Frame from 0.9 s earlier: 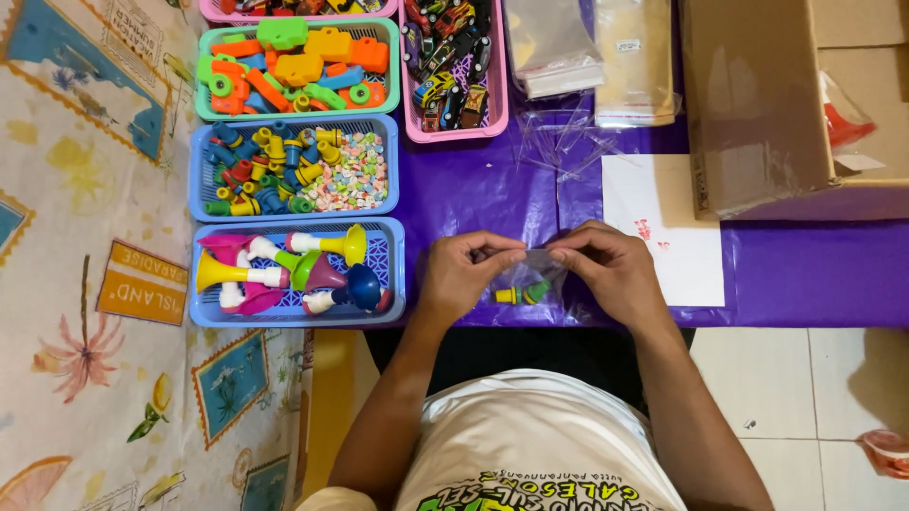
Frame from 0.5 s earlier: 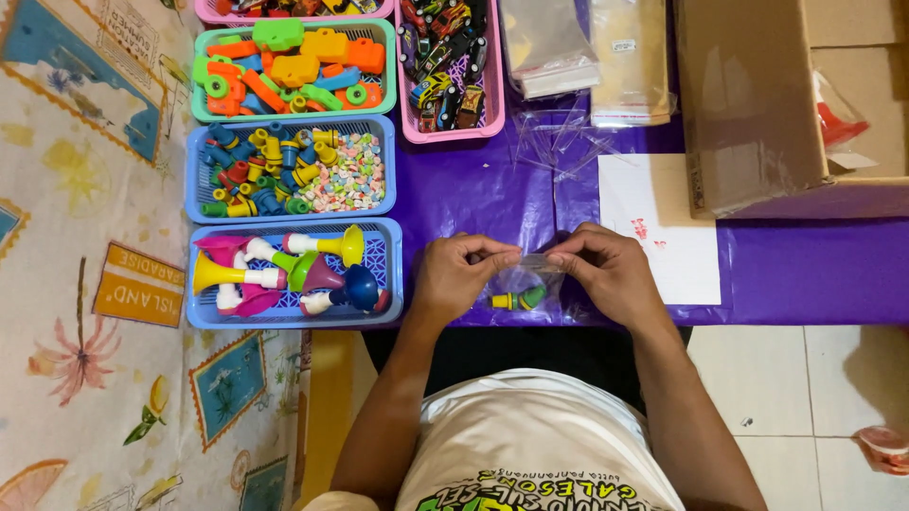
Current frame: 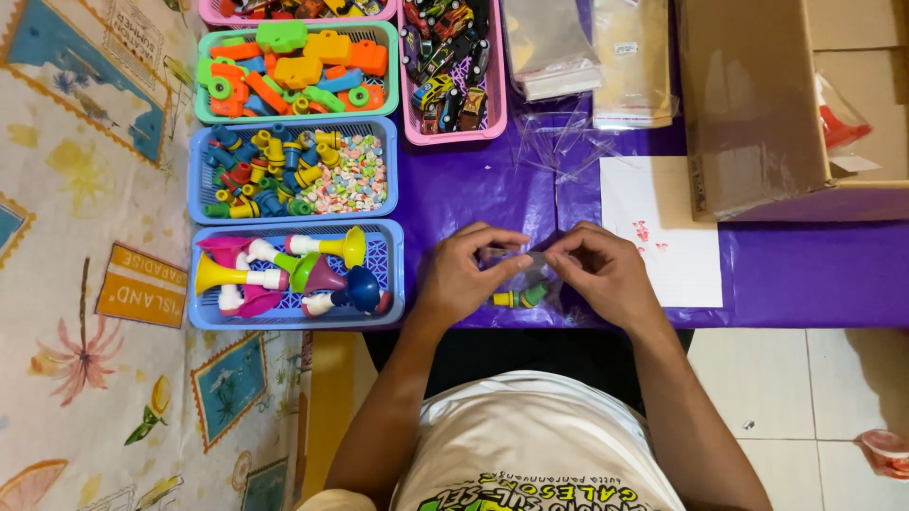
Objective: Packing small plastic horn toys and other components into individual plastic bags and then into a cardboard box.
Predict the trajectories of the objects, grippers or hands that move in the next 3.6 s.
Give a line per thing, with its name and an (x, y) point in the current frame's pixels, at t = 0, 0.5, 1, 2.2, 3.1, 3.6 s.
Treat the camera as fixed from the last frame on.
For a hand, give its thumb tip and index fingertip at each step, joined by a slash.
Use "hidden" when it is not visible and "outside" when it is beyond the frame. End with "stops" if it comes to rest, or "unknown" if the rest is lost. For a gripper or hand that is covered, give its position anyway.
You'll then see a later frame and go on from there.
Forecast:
clear plastic bag with small yellow and green toy: (524, 287) (531, 288) (528, 268) (556, 248) (855, 98) (807, 112)
left hand: (530, 261)/(525, 238) (524, 260)/(522, 247) (516, 246)/(513, 236) (553, 276)/(552, 233) (537, 262)/(543, 239) (519, 244)/(522, 230)
right hand: (546, 259)/(547, 256) (543, 257)/(546, 250) (542, 264)/(543, 243) (565, 272)/(573, 254) (908, 108)/outside (662, 158)/(652, 156)

